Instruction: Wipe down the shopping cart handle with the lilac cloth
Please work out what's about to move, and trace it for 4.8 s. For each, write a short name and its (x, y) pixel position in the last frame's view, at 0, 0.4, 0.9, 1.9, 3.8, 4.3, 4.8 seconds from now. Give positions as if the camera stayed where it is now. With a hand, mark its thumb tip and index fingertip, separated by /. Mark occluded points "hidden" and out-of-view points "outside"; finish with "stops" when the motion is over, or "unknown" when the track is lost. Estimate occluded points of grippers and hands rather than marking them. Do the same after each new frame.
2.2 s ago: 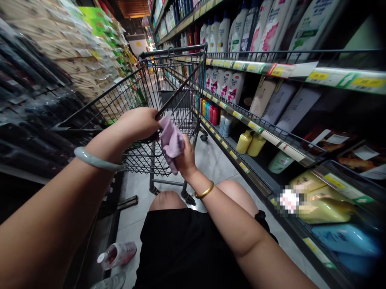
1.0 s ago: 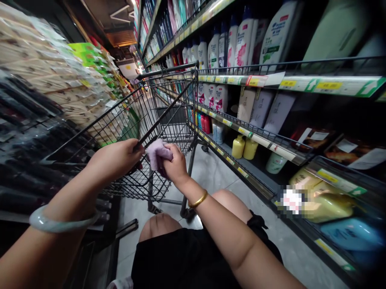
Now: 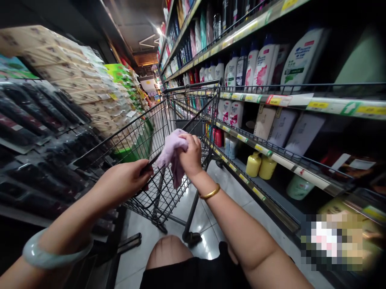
lilac cloth: (173, 153) (159, 153) (157, 166) (163, 158) (120, 137) (137, 170) (140, 180)
black wire shopping cart: (163, 153) (162, 148) (161, 147) (161, 163) (138, 184) (133, 185) (130, 184)
left hand: (152, 173)/(145, 176) (145, 170)/(140, 174) (134, 169)/(135, 162) (130, 169)/(115, 179) (113, 180)/(113, 188) (114, 182)/(114, 188) (114, 181)/(116, 185)
right hand: (176, 148)/(174, 141) (162, 153)/(161, 142) (165, 160)/(158, 153) (163, 157)/(159, 155) (120, 142)/(125, 149) (125, 171)/(138, 179) (135, 181)/(136, 181)

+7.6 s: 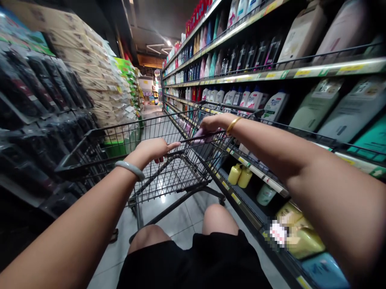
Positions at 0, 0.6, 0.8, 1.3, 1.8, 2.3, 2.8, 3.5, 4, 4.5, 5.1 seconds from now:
lilac cloth: (202, 135) (217, 133) (231, 132) (223, 137) (218, 147) (202, 154) (195, 158) (169, 190) (177, 188) (184, 167) (189, 178)
black wire shopping cart: (166, 161) (165, 162) (168, 161) (171, 156) (176, 153) (176, 154) (177, 154) (177, 152) (174, 153) (172, 151) (178, 149)
left hand: (182, 143)/(164, 159) (178, 143)/(160, 160) (178, 142)/(160, 160) (178, 143)/(160, 155) (182, 142)/(164, 153) (183, 141)/(162, 151) (183, 141)/(164, 151) (181, 140)/(160, 152) (177, 140)/(157, 151) (165, 140)/(151, 140) (205, 128)/(194, 133)
right hand: (197, 131)/(199, 134) (224, 146)/(219, 139) (232, 141)/(233, 132) (221, 149)/(224, 141) (214, 154)/(216, 147) (199, 162)/(199, 155) (197, 165)/(197, 160) (171, 190)/(169, 191) (178, 184)/(177, 185) (190, 170)/(184, 167) (192, 170)/(189, 169)

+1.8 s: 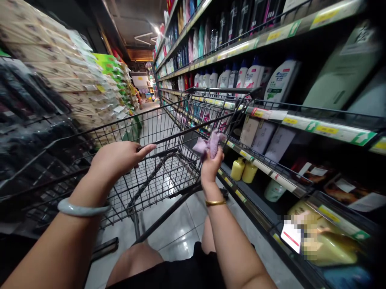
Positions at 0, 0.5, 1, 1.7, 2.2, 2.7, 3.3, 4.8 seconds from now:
lilac cloth: (210, 144) (190, 155) (182, 162) (155, 203) (165, 199) (170, 173) (178, 185) (218, 138)
left hand: (156, 146)/(137, 162) (156, 145)/(134, 160) (157, 145)/(137, 159) (154, 143)/(132, 161) (149, 143)/(129, 159) (137, 145)/(125, 145) (186, 124)/(176, 132) (162, 133)/(158, 143)
right hand: (205, 155)/(208, 144) (187, 166)/(186, 157) (185, 170)/(184, 164) (158, 202)/(156, 203) (166, 194)/(164, 195) (177, 176)/(170, 173) (181, 176)/(177, 174) (218, 141)/(219, 131)

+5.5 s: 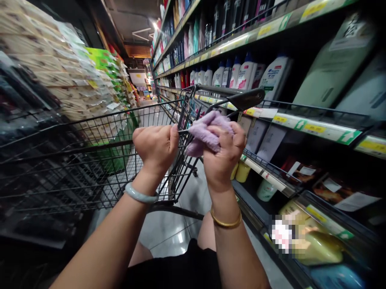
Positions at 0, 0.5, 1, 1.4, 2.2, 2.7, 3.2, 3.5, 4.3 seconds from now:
lilac cloth: (208, 132) (198, 127) (230, 122) (208, 138) (185, 156) (182, 161) (173, 170) (157, 191) (162, 202)
black wire shopping cart: (127, 161) (116, 162) (114, 162) (113, 164) (123, 159) (121, 161) (120, 159) (115, 160) (121, 157)
left hand: (176, 127)/(171, 142) (174, 130)/(168, 147) (172, 132)/(167, 150) (174, 131)/(168, 148) (177, 125)/(173, 140) (175, 123)/(171, 139) (171, 123)/(167, 138) (168, 123)/(163, 139) (154, 125)/(148, 141)
right hand: (205, 138)/(207, 129) (207, 125)/(209, 118) (229, 122)/(238, 114) (205, 138)/(210, 133) (189, 159)/(183, 156) (181, 166)/(175, 163) (169, 176)/(166, 172) (156, 193)/(156, 189) (161, 205)/(162, 203)

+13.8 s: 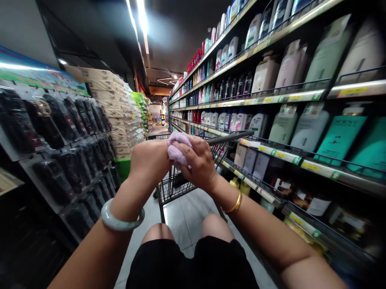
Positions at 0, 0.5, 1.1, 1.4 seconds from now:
lilac cloth: (179, 149) (200, 136) (204, 138) (208, 134)
black wire shopping cart: (187, 165) (181, 168) (180, 167) (179, 165)
left hand: (171, 148)/(167, 154) (162, 143)/(157, 152) (155, 141)/(148, 152) (143, 140)/(137, 151)
right hand: (183, 154)/(175, 143) (198, 141)/(193, 135) (209, 138)/(204, 133) (210, 137)/(205, 130)

